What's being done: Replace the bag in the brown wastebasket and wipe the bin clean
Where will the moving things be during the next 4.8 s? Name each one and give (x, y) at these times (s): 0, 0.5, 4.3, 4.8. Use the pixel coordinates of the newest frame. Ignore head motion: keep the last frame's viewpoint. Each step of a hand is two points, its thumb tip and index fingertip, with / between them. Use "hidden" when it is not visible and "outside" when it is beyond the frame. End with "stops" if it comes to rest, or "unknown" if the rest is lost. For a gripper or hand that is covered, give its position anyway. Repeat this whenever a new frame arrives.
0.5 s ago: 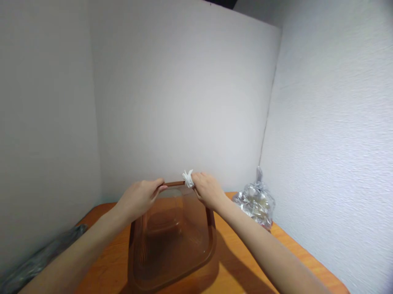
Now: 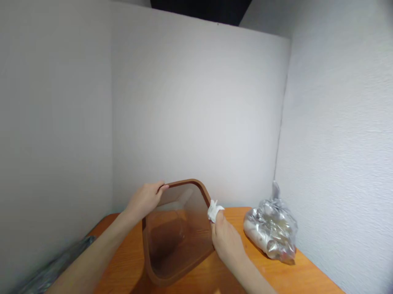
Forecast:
brown wastebasket: (178, 230) (182, 205) (185, 196) (185, 196)
white tissue: (214, 211) (212, 200) hidden hidden
empty gray plastic bag: (54, 268) (54, 268) (93, 256) (119, 222)
left hand: (167, 186)/(164, 195) (161, 180)/(163, 188) (65, 218)/(55, 235) unknown
right hand: (217, 220)/(215, 216) (208, 207)/(205, 210) (166, 232)/(180, 194) (199, 176)/(196, 176)

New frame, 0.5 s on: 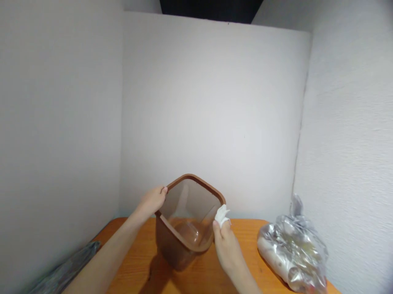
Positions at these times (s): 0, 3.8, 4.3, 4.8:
brown wastebasket: (188, 222) (190, 213) stops
empty gray plastic bag: (64, 272) (89, 274) (116, 242) (157, 236)
left hand: (167, 189)/(168, 198) (57, 237)/(46, 255) unknown
right hand: (218, 224)/(214, 226) (168, 257)/(186, 210) (208, 191)/(205, 191) (220, 195)/(219, 201)

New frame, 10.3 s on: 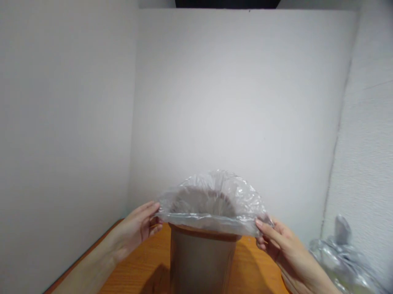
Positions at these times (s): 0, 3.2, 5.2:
empty gray plastic bag: (212, 206) (203, 226) (204, 229)
left hand: (162, 206)/(162, 208) (160, 237)/(162, 232) (166, 252)/(166, 238)

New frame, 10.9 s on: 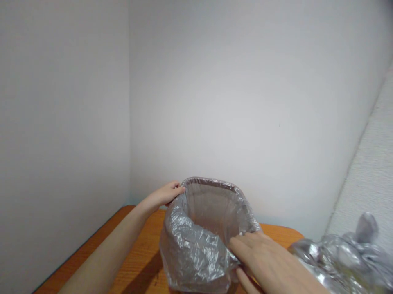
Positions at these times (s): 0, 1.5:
empty gray plastic bag: (209, 235) (211, 225)
left hand: (190, 189)/(185, 194) (173, 248)/(174, 209)
right hand: (245, 266)/(232, 269) (237, 257)/(236, 229)

